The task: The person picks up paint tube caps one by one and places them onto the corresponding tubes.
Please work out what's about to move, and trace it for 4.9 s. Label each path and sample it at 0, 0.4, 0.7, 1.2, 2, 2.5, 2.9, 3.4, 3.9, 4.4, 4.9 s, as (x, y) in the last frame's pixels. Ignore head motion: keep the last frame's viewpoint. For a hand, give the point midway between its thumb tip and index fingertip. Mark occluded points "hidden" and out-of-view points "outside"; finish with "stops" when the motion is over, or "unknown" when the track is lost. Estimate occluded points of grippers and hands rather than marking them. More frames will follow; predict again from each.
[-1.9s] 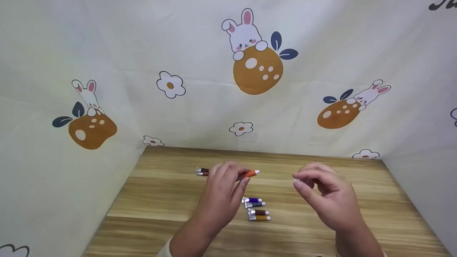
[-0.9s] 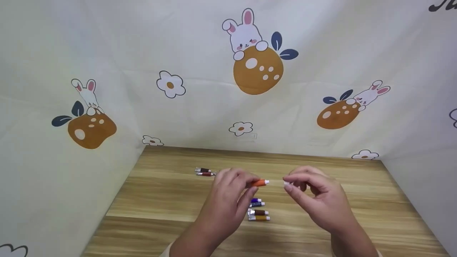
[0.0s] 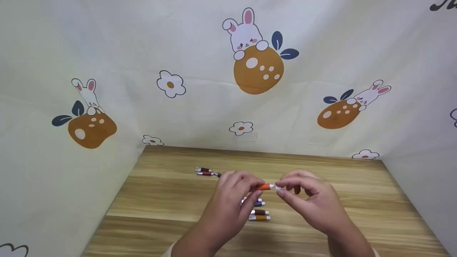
right hand: (274, 192) (272, 192) (271, 191) (275, 193) (274, 191) (271, 191) (270, 190) (271, 193) (270, 191) (269, 191) (269, 183)

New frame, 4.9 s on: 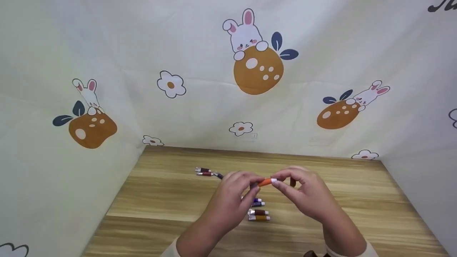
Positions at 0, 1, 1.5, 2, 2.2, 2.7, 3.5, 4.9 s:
orange paint tube: (264, 182) (251, 186) (246, 192) (244, 194) (245, 195) (249, 195) stops
small white tube cap: (273, 181) (257, 184) (252, 191) (250, 194) (251, 195) (257, 195) stops
left hand: (260, 187) (245, 191) (241, 196) (239, 198) (239, 199) (242, 199) (239, 197) (219, 183)
right hand: (269, 183) (291, 162) (304, 164) (303, 171) (301, 174) (299, 178) (300, 178) (301, 168)

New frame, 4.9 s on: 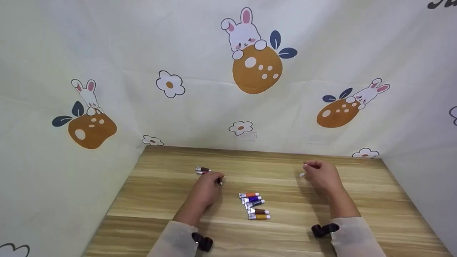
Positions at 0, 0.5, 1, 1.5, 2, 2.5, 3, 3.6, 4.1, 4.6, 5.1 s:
navy blue paint tube: (219, 181) (217, 183) (215, 183) (216, 177) (215, 174) (217, 171) (218, 171) (221, 169) (229, 171) (239, 176) (248, 184)
small white tube cap: (305, 166) (300, 163) (295, 162) (292, 162) (290, 162) (288, 163) (287, 166) (288, 172) (288, 177) (287, 180) (283, 184)
left hand: (219, 182) (215, 185) (216, 186) (218, 180) (217, 175) (220, 172) (222, 171) (225, 171) (234, 173) (242, 180) (251, 190)
right hand: (301, 167) (296, 164) (290, 163) (287, 163) (286, 163) (283, 164) (282, 167) (283, 175) (283, 180) (282, 183) (279, 187)

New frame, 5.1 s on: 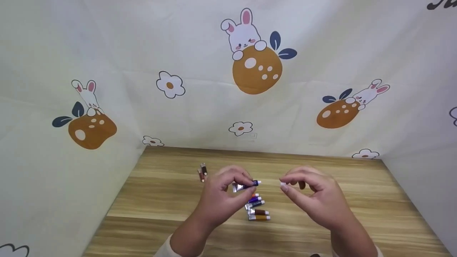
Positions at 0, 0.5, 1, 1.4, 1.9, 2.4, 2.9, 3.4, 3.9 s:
navy blue paint tube: (248, 185) (255, 189) (257, 190) (258, 187) (261, 190) (258, 185) (258, 186) stops
small white tube cap: (283, 185) (275, 188) (270, 189) (269, 188) (271, 189) (267, 183) (269, 185) stops
left hand: (251, 191) (258, 196) (260, 196) (260, 191) (263, 194) (260, 189) (261, 190) stops
right hand: (279, 188) (270, 191) (267, 193) (265, 191) (270, 192) (267, 188) (265, 189) (267, 191) (269, 191)

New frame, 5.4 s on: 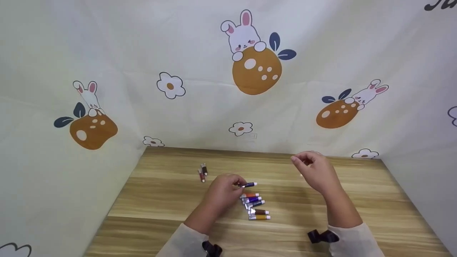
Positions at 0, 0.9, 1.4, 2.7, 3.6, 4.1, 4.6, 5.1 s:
small white tube cap: (256, 183) (252, 193) (254, 191) stops
small white tube cap: hidden (302, 174) (302, 175) (313, 162) (306, 155) (304, 156) stops
left hand: (242, 190) (239, 197) (240, 198) (221, 182) (204, 184) (204, 184) (204, 183) (200, 182)
right hand: (290, 162) (297, 173) (297, 177) (308, 164) (302, 157) (300, 158) stops

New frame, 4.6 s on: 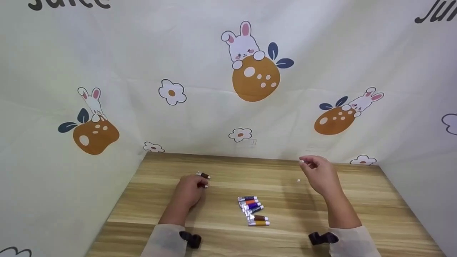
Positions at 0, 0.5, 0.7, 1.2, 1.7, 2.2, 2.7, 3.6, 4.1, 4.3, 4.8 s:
dark red paint tube: (203, 185) (199, 184) (200, 184) (200, 183) (200, 183) (201, 181) (205, 175) (220, 169) (227, 169) (231, 171) (239, 173)
small white tube cap: (301, 162) (300, 162) (300, 161) (298, 161) (296, 162) (294, 163) (291, 167) (288, 173) (289, 177) stops
left hand: (203, 189) (200, 187) (198, 188) (199, 187) (200, 187) (201, 186) (205, 179) (222, 171) (230, 172) (233, 173) (240, 177)
right hand: (297, 163) (296, 162) (296, 162) (294, 162) (291, 163) (289, 164) (286, 168) (284, 175) (285, 179) stops

